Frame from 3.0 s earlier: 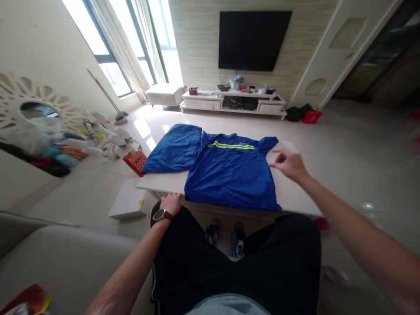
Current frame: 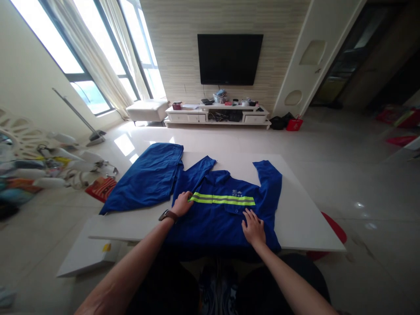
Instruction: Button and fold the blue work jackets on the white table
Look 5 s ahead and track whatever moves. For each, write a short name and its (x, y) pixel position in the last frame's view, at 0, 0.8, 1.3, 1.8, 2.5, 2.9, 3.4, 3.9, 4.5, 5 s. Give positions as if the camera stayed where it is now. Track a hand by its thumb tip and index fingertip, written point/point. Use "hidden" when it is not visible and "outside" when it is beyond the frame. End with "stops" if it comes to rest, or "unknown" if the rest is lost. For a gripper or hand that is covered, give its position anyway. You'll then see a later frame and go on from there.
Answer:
right hand: (245, 221)/(242, 213) (245, 221)/(243, 213) (245, 220)/(243, 213) (245, 220)/(243, 213) (252, 218)/(251, 216) (225, 185)/(222, 178) (234, 194)/(233, 191) (225, 187)/(224, 188) (205, 196)/(203, 195) (205, 186)/(203, 188)

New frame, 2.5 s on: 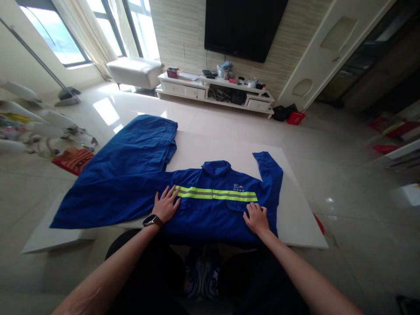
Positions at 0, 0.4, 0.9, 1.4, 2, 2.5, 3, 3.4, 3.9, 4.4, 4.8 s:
right hand: (246, 211)/(245, 208) (222, 173)/(219, 166) (230, 184)/(230, 181) (222, 176)/(220, 177) (199, 183)/(196, 181) (200, 173)/(198, 174) (206, 168)/(200, 170) (207, 166)/(203, 169) (206, 165)/(201, 165) (206, 192)/(201, 184) (233, 214)/(230, 200)

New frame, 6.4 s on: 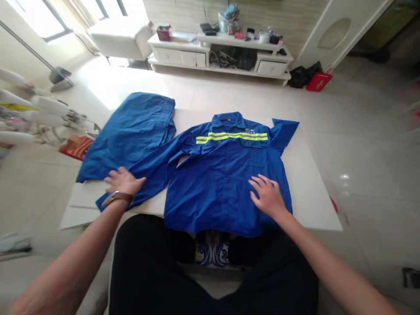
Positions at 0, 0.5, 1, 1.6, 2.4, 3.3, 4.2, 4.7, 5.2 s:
blue work jacket with yellow reflective stripes: (229, 165) (233, 173) (230, 177) (227, 177) (226, 188) stops
right hand: (254, 190)/(250, 181) (289, 263)/(284, 253) (265, 262)/(261, 258) (228, 250)/(218, 239) (225, 252)/(218, 250) (224, 248)/(222, 247) (225, 246)/(223, 247) (229, 242)/(229, 244) (222, 250)/(222, 251)

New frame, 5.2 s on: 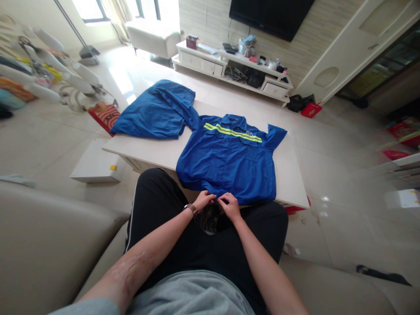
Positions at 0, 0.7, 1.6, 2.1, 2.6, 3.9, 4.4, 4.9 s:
left hand: (218, 196)/(213, 198) (221, 200)/(216, 201) (220, 204)/(217, 204) (214, 208)/(211, 208) (217, 199)/(216, 199) (221, 191)/(225, 191) (216, 189)/(223, 185) (214, 174)/(215, 165)
right hand: (219, 199)/(219, 201) (223, 196)/(222, 198) (227, 194)/(227, 198) (230, 193)/(230, 196) (224, 195)/(224, 194) (233, 177)/(235, 180) (227, 188)/(229, 182) (227, 176)/(229, 168)

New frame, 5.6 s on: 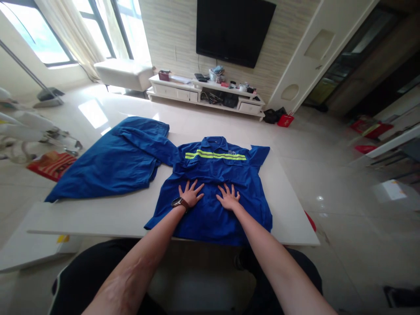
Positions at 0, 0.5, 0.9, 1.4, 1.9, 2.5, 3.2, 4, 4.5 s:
left hand: (204, 193)/(204, 183) (201, 194)/(202, 184) (200, 208)/(202, 198) (209, 198)/(209, 194) (212, 193)/(214, 194) (211, 193)/(213, 195) (210, 192)/(214, 193) (211, 193)/(215, 191) (204, 211)/(207, 193)
right hand: (217, 195)/(218, 186) (215, 198)/(217, 188) (210, 212)/(208, 204) (212, 197)/(211, 193) (217, 192)/(215, 192) (217, 189)/(216, 190) (216, 188)/(213, 188) (217, 184)/(217, 187) (218, 209)/(216, 194)

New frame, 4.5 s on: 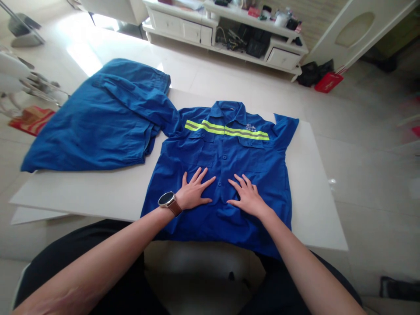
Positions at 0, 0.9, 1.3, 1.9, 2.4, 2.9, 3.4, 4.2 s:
blue work jacket with yellow reflective stripes: (223, 163) (221, 165) (220, 169) (221, 169) (221, 169) (220, 177) stops
left hand: (211, 200)/(216, 177) (202, 206)/(209, 182) (202, 206)/(208, 182) (210, 194)/(213, 189) (211, 191)/(219, 180) (213, 190)/(214, 191) (214, 189)/(215, 189) (218, 190)/(217, 184)
right hand: (229, 198)/(228, 179) (213, 235)/(207, 226) (205, 256)/(208, 250) (221, 197)/(218, 185) (221, 190)/(217, 178) (222, 193)/(221, 194) (226, 189)/(221, 187) (226, 191)/(222, 189)

